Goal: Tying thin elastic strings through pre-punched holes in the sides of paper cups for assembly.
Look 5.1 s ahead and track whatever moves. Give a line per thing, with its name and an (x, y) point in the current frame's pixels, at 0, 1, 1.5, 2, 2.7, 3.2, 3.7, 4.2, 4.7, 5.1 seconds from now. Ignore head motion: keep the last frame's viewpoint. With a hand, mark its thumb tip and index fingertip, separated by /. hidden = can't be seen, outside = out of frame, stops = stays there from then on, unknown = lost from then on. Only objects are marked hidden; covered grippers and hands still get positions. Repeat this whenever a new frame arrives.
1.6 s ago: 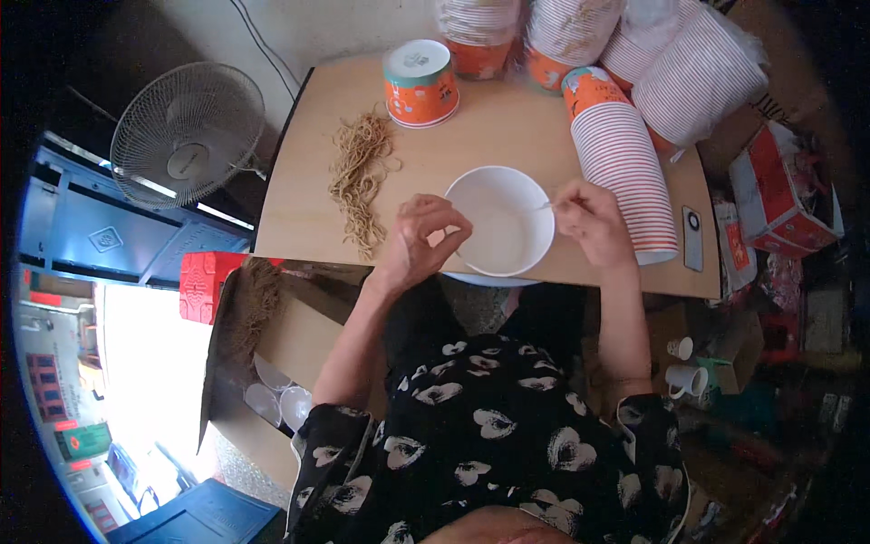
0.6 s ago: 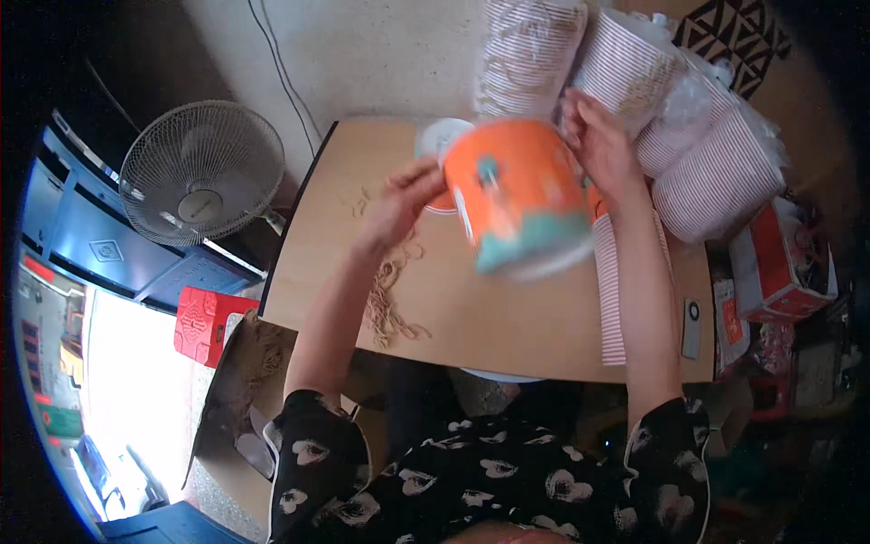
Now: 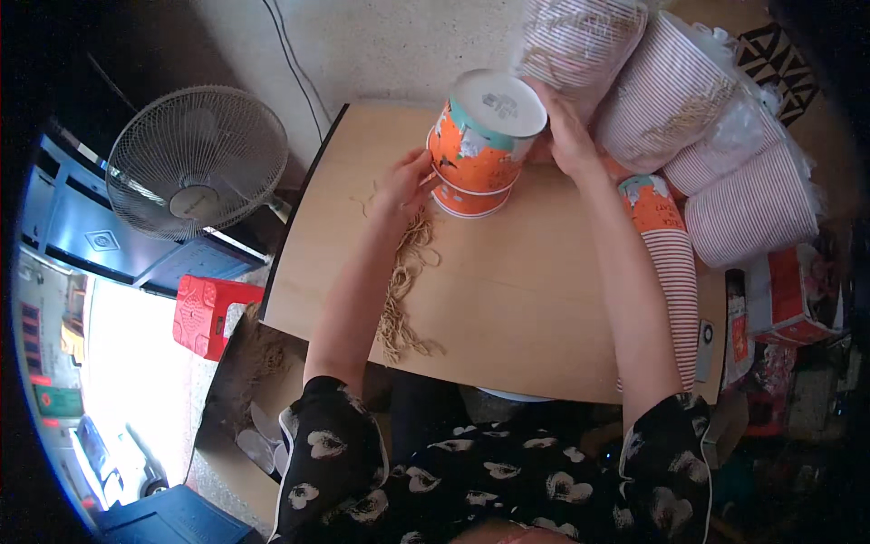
orange paper cup: (485, 133) (504, 168) stops
orange paper cup: hidden hidden (667, 387) (646, 386) (655, 449) (539, 303) (524, 300) stops
thin tan string: hidden hidden hidden hidden hidden (427, 341) (434, 344) (449, 346) (439, 346) (424, 381)
left hand: (426, 151)/(435, 142) (472, 219)/(459, 199) (658, 379)/(668, 370) (660, 386)/(669, 376) (619, 385)/(627, 369) (432, 341)/(433, 337) (427, 341)/(424, 337) (440, 348)/(438, 343) (428, 345)/(425, 342) (417, 284)/(405, 255)
right hand: (539, 86)/(517, 81) (535, 245)/(528, 241) (668, 387)/(660, 378) (667, 378)/(660, 368) (681, 473)/(682, 463) (519, 346)/(524, 339) (464, 381)/(464, 377) (453, 358)/(451, 353) (451, 351)/(448, 349) (449, 407)/(446, 406)

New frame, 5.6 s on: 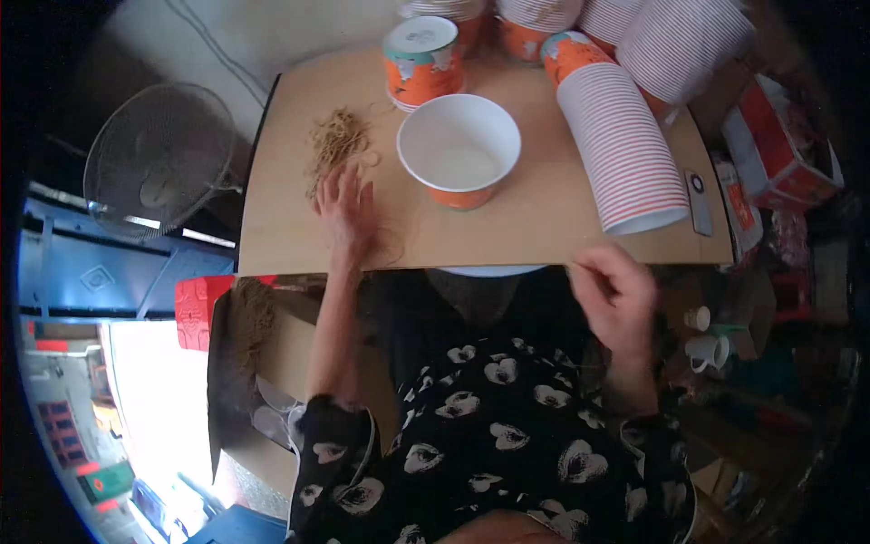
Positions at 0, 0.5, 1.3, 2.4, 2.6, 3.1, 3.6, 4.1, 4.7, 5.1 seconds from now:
orange paper cup: (458, 150) (458, 150) (458, 150) (480, 215) (479, 215) (479, 216) (476, 216) (471, 218) (452, 189) (447, 185)
thin tan string: (544, 265) (516, 255) (561, 253) (489, 210) (485, 211) (482, 215) (475, 220) (490, 207) (483, 211) (490, 214)
left hand: (373, 187)/(361, 167) (508, 256)/(506, 244) (488, 207)/(484, 181) (445, 214)/(449, 203) (444, 216)/(451, 205) (442, 217)/(451, 201) (447, 202)/(450, 205) (460, 224)/(452, 188) (467, 224)/(465, 183) (480, 228)/(484, 194)
right hand: (577, 270)/(582, 270) (518, 263)/(525, 258) (567, 256)/(568, 255) (502, 218)/(505, 211) (499, 219)/(501, 213) (499, 224)/(497, 216) (487, 231)/(490, 224) (509, 223)/(511, 213) (494, 229)/(503, 225) (497, 226)/(506, 223)

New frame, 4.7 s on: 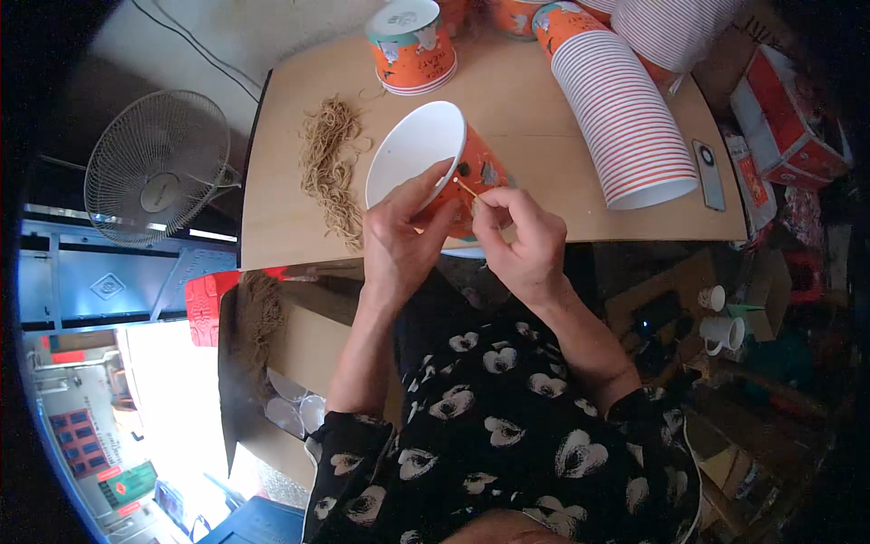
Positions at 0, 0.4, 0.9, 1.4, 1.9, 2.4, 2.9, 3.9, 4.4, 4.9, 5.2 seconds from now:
orange paper cup: (438, 170) (432, 166) (454, 168) (464, 163) (443, 153) stops
thin tan string: (466, 189) (476, 193) (507, 202) (515, 203) (535, 204) (551, 192) (541, 199) (511, 205) (504, 203) stops
left hand: (453, 204)/(447, 162) (466, 207)/(467, 172) (480, 223)/(498, 183) (469, 221)/(469, 216) (484, 180)/(491, 155) (538, 182)/(533, 207) (517, 202)/(519, 203) (493, 216)/(495, 213) (494, 213)/(493, 201) (493, 215)/(493, 205) (493, 217)/(496, 209)
right hand: (479, 207)/(488, 202) (485, 204)/(493, 200) (511, 210)/(514, 195) (535, 197)/(531, 190) (547, 207)/(539, 196) (573, 196)/(567, 187) (562, 196)/(559, 196) (532, 188)/(522, 191) (516, 198)/(506, 194) stops

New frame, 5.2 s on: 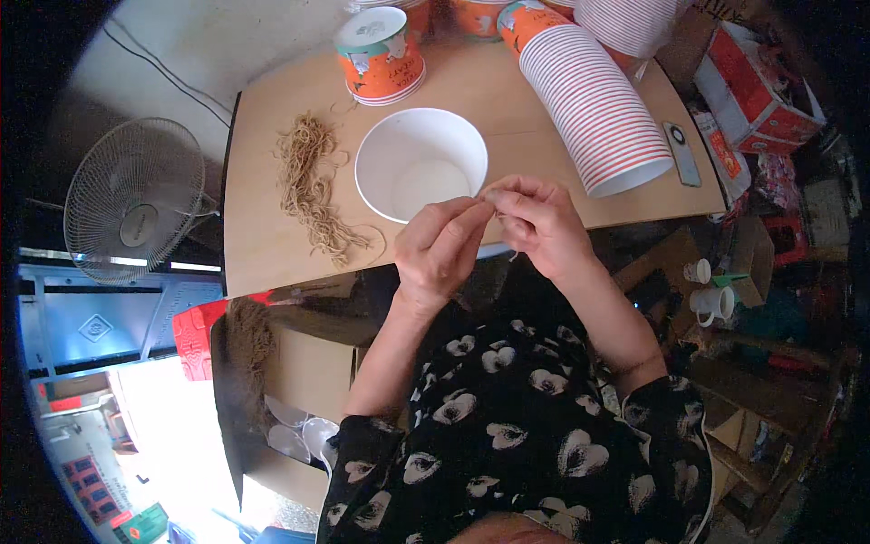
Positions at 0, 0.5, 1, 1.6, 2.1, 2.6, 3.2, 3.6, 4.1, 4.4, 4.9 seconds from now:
left hand: (480, 216)/(483, 207) (462, 200)/(458, 194) (468, 202)/(474, 196) (471, 207)/(475, 202) (467, 205)/(471, 193) (472, 210)/(475, 199) (470, 204)/(474, 194) (479, 209)/(481, 198) (485, 216)/(485, 203) (481, 213)/(483, 203) (477, 221)/(477, 211)
right hand: (496, 195)/(488, 196) (507, 190)/(496, 185) (491, 212)/(496, 200) (495, 206)/(499, 198) (505, 217)/(501, 198) (500, 214)/(498, 207) (496, 211)/(498, 202) (496, 209)/(497, 206) (503, 202)/(498, 201) (508, 195)/(498, 199) (493, 206)/(486, 206)

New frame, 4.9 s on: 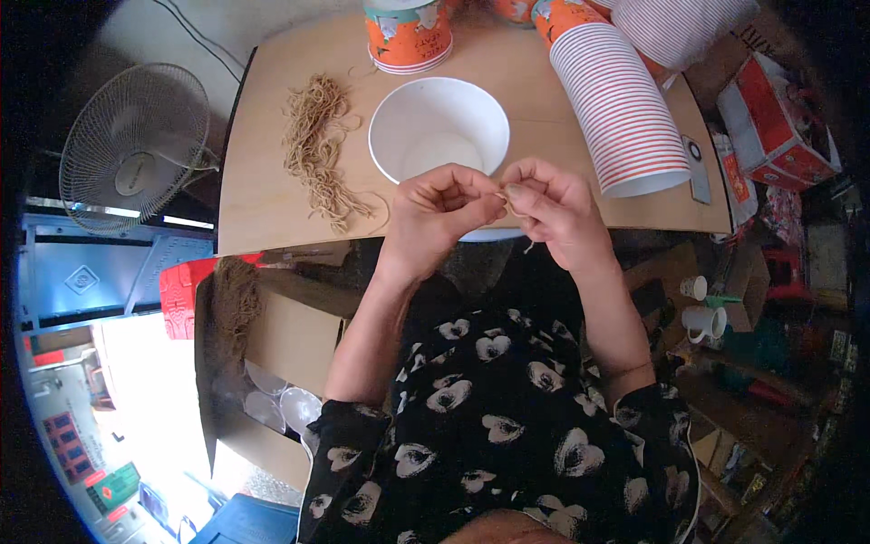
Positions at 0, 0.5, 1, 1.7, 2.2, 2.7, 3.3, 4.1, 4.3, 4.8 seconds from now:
orange paper cup: (439, 131) (439, 131) (439, 131) (439, 131) (439, 131) (439, 131) (439, 131) (436, 126) (446, 133) (429, 112)
thin tan string: (508, 203) (505, 212) (510, 203) (511, 196) (511, 204) (513, 201) (532, 223) (568, 206) (587, 194) (544, 110)
left hand: (494, 201)/(495, 190) (498, 215)/(494, 212) (495, 205)/(489, 199) (498, 209)/(496, 185) (494, 202)/(492, 195) (493, 205)/(499, 181) (511, 217)/(517, 205) (462, 206)/(455, 177) (411, 202)/(409, 166) (537, 220)/(534, 186)
right hand: (514, 188)/(505, 187) (512, 209)/(511, 208) (536, 183)/(519, 184) (526, 192)/(518, 194) (525, 191)/(511, 195) (533, 184)/(523, 188) (551, 203)/(550, 201) (712, 255)/(688, 250) (692, 213)/(673, 202) (619, 153)/(610, 153)

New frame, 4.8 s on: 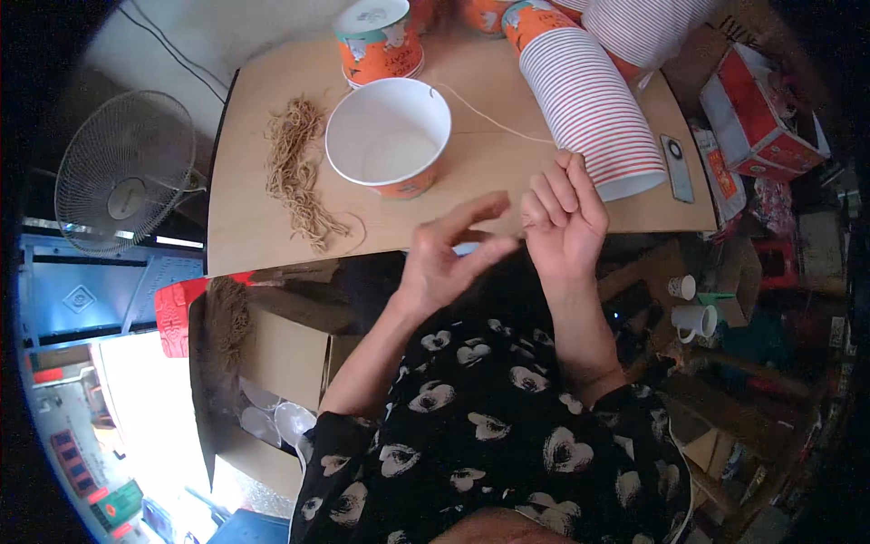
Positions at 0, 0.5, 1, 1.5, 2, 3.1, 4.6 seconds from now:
orange paper cup: (389, 137) (385, 139) (385, 139) (385, 139) (382, 180) (368, 157) (399, 165)
thin tan string: (500, 125) (469, 269) (462, 277) (458, 87) (374, 178) (389, 180) (402, 179)
left hand: (501, 235)/(498, 201) (475, 298)/(476, 286) (445, 283)/(444, 279) (324, 170)/(331, 150) (352, 182)/(353, 176) (382, 191)/(377, 185) (404, 164)/(426, 169)
right hand: (580, 161)/(570, 163) (480, 259)/(472, 228) (475, 284)/(480, 278) (496, 80)/(493, 69) (393, 190)/(398, 184) (398, 193)/(408, 191) (410, 137)/(398, 127)

